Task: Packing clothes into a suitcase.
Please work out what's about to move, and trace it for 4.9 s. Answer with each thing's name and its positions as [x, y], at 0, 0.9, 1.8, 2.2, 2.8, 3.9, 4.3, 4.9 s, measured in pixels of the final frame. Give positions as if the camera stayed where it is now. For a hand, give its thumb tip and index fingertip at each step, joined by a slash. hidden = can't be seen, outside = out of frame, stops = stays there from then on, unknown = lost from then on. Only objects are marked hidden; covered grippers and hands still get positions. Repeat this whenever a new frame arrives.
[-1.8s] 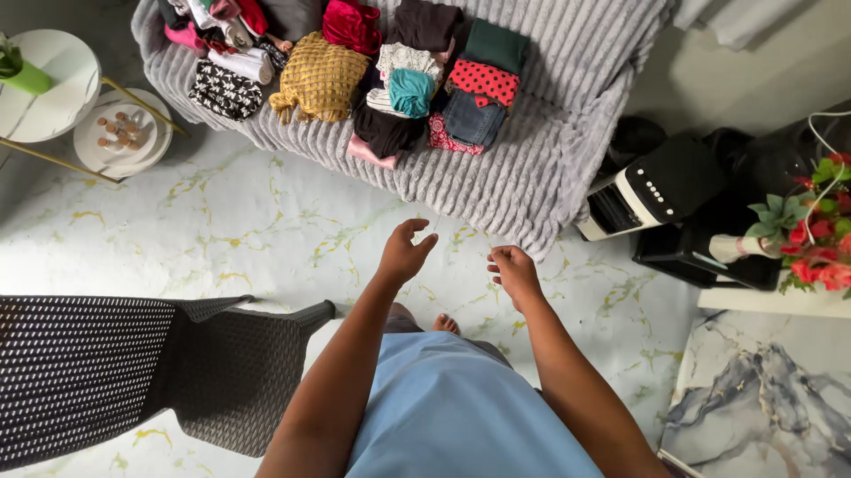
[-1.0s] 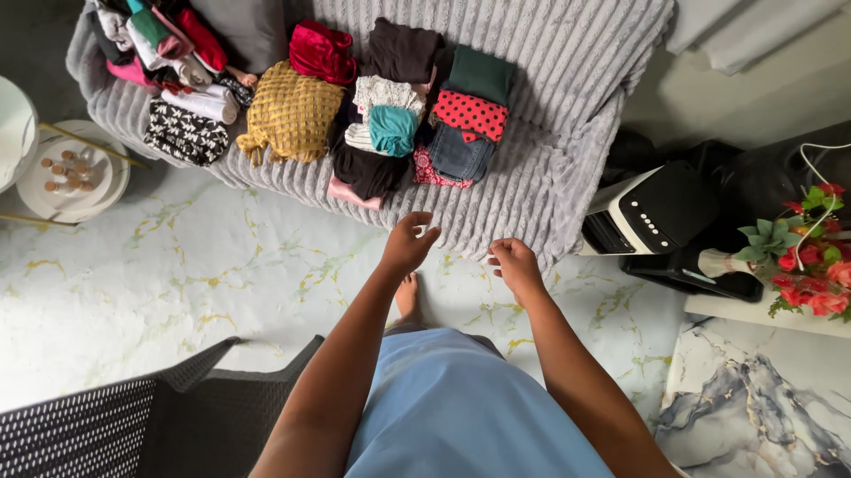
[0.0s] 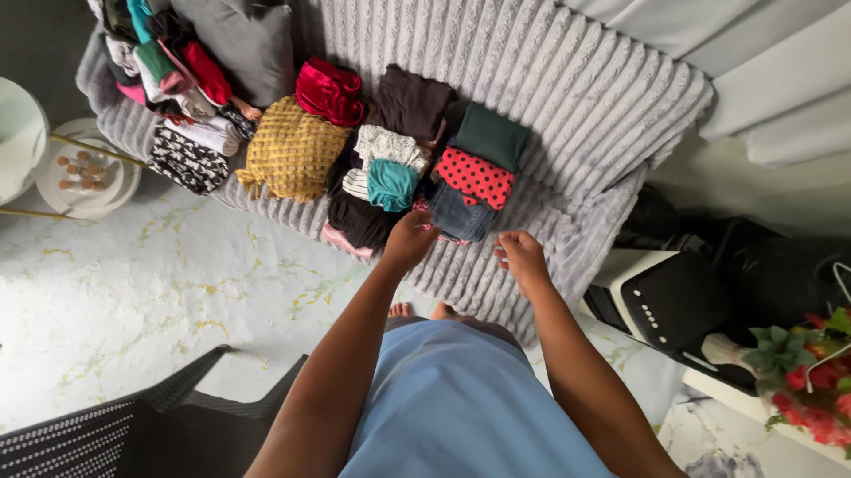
red garment with black polka dots: [475, 177] [475, 177] [439, 86] [439, 89] [436, 122] [423, 247] [421, 346] [364, 414]
left hand: [439, 229]/[430, 216] [446, 133]/[438, 120] [454, 125]/[442, 103] [451, 110]/[440, 117] [450, 115]/[445, 130] [416, 260]/[429, 248] [416, 362]/[419, 337] [364, 424]/[368, 404]
right hand: [502, 235]/[500, 238] [487, 137]/[486, 143] [458, 93]/[470, 95] [452, 105]/[463, 103] [448, 150]/[459, 146] [440, 233]/[429, 223] [442, 334]/[437, 316] [370, 404]/[371, 390]

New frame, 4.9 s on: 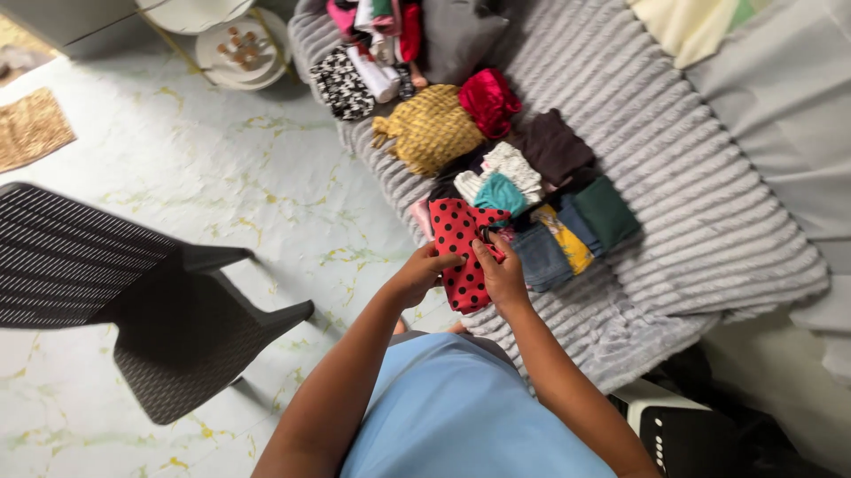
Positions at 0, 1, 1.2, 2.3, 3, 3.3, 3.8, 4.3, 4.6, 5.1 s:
red garment with black polka dots: [461, 252] [311, 240] [284, 253] outside outside outside outside outside outside outside
left hand: [461, 259]/[462, 248] [298, 247]/[296, 243] [281, 263]/[273, 260] outside outside outside outside outside outside outside
right hand: [477, 242]/[473, 235] [319, 233]/[297, 229] [285, 234]/[274, 236] outside outside outside outside outside outside outside

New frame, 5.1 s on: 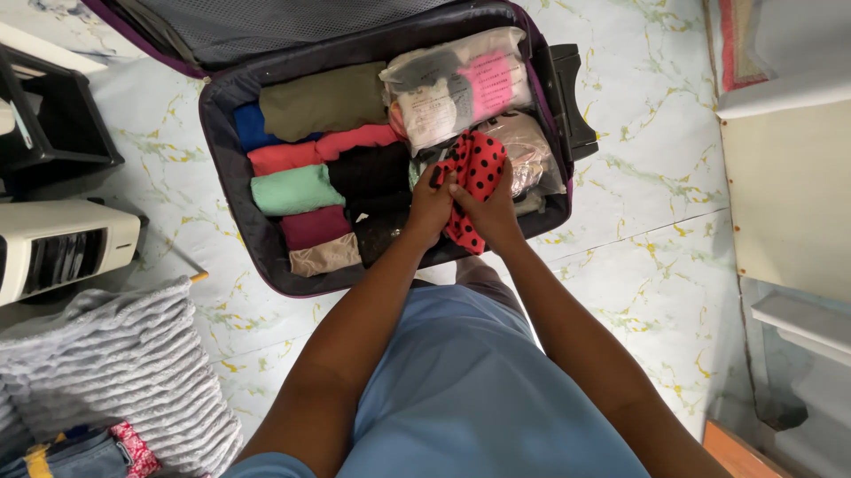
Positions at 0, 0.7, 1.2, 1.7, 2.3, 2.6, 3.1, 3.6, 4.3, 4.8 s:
red garment with black polka dots: [472, 183] [482, 153] [478, 145] [477, 141] [482, 141] [474, 131] [472, 123] [475, 127] [476, 144] [494, 161]
left hand: [453, 171]/[456, 167] [454, 136]/[456, 132] [452, 132]/[455, 131] [449, 126]/[451, 122] [452, 113]/[451, 111] [441, 83]/[435, 66] [448, 142]/[405, 112] [410, 108]/[391, 67] [522, 203]/[501, 185] [532, 211]/[520, 207]
right hand: [453, 189]/[507, 157] [509, 165]/[515, 155] [477, 151]/[515, 135] [494, 154]/[517, 144] [505, 144]/[512, 137] [505, 159]/[502, 157] [507, 153]/[502, 154] [518, 157]/[511, 165] [525, 175]/[514, 185] [546, 193]/[530, 194]

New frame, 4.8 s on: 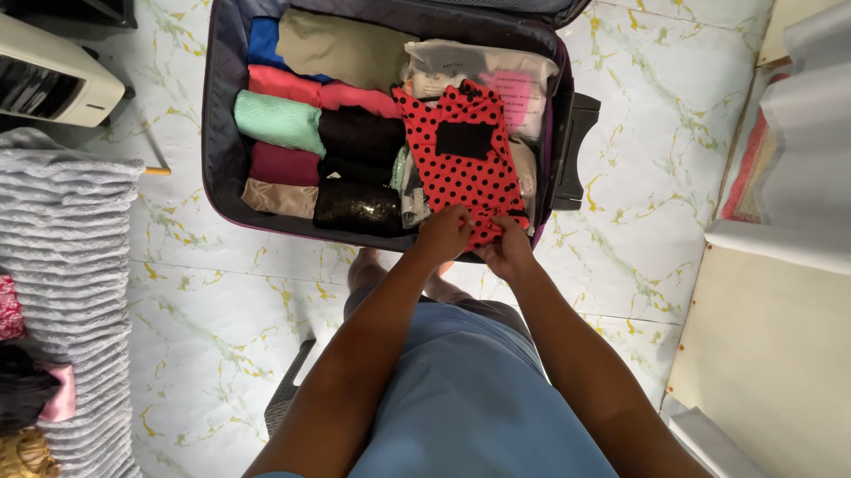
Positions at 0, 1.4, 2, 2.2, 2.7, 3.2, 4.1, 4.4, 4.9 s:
red garment with black polka dots: [463, 163] [473, 202] [482, 206] [490, 209] [508, 210] [502, 198] [479, 157] [477, 142] [471, 117]
left hand: [475, 228]/[466, 220] [473, 299]/[487, 303] [480, 303]/[489, 297] [488, 307]/[494, 300] [509, 309]/[509, 302] [499, 295]/[496, 283] [459, 195]/[453, 186] [452, 162]/[450, 155] [439, 98]/[428, 92]
right hand: [494, 216]/[481, 212] [522, 272]/[515, 269] [543, 296]/[535, 267] [548, 318]/[528, 281] [563, 298]/[546, 282] [549, 287]/[539, 274] [509, 179]/[509, 172] [502, 140]/[503, 133] [489, 76]/[497, 79]

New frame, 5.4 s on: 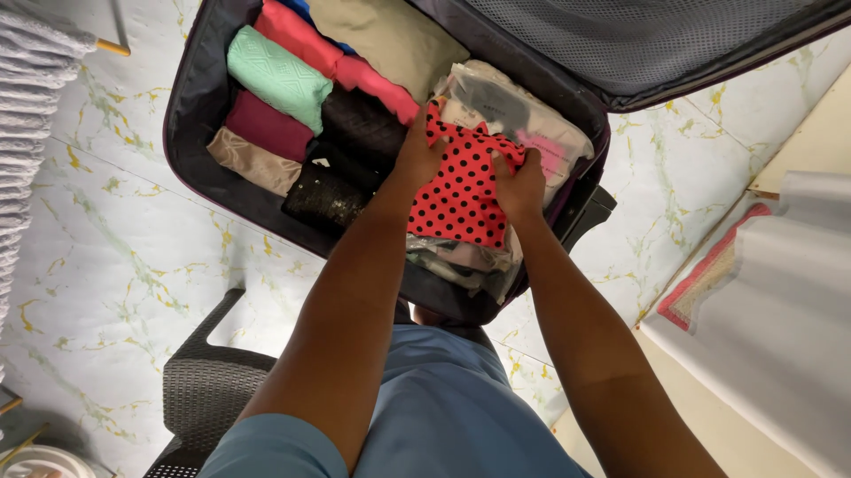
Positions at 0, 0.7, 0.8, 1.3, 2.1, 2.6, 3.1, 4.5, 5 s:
red garment with black polka dots: [464, 182] [485, 170] [488, 164] [485, 171] [481, 168] [496, 149] [515, 117] [390, 193] [279, 216]
left hand: [445, 138]/[421, 100] [473, 123]/[466, 127] [475, 117]/[466, 116] [446, 195]/[411, 174] [441, 192]/[437, 190] [453, 193]/[452, 161] [476, 107]/[469, 91] [351, 170]/[362, 171] [220, 200]/[241, 195]
right hand: [493, 153]/[517, 155] [539, 154]/[532, 153] [539, 148]/[533, 148] [462, 246]/[481, 222] [483, 234]/[489, 208] [511, 199]/[523, 182] [542, 121]/[561, 113] [412, 163]/[420, 166] [299, 183]/[303, 184]

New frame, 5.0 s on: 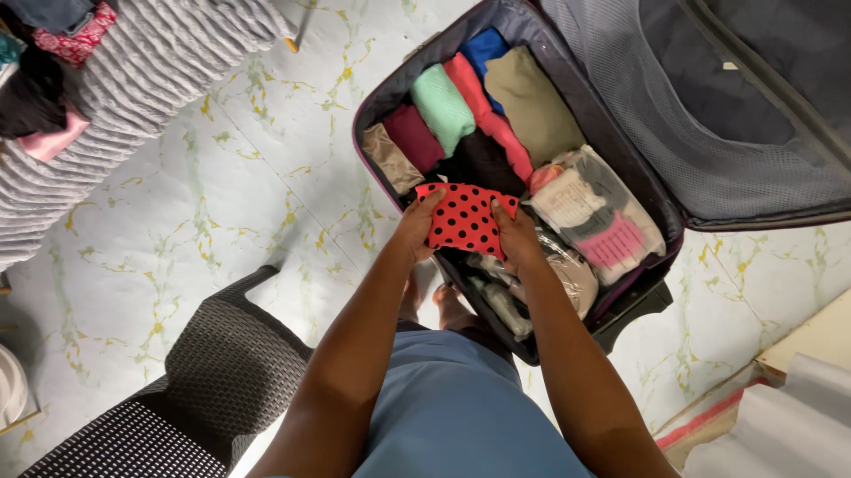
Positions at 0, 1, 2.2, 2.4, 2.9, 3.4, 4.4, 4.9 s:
red garment with black polka dots: [467, 218] [448, 210] [577, 74] [589, 54] [608, 21] [614, 10] [595, 26] [599, 24]
left hand: [442, 190]/[446, 193] [420, 184]/[424, 192] [554, 49]/[551, 59] [567, 31]/[565, 39] [585, 39]/outside [585, 45]/outside [565, 29]/outside [550, 42]/[572, 14]
right hand: [497, 200]/[488, 203] [487, 199]/[479, 202] [615, 75]/[601, 83] [625, 57]/[610, 65] [629, 34]/[621, 45] [612, 22]/[650, 14] [571, 62]/[616, 57] [578, 69]/[605, 58]

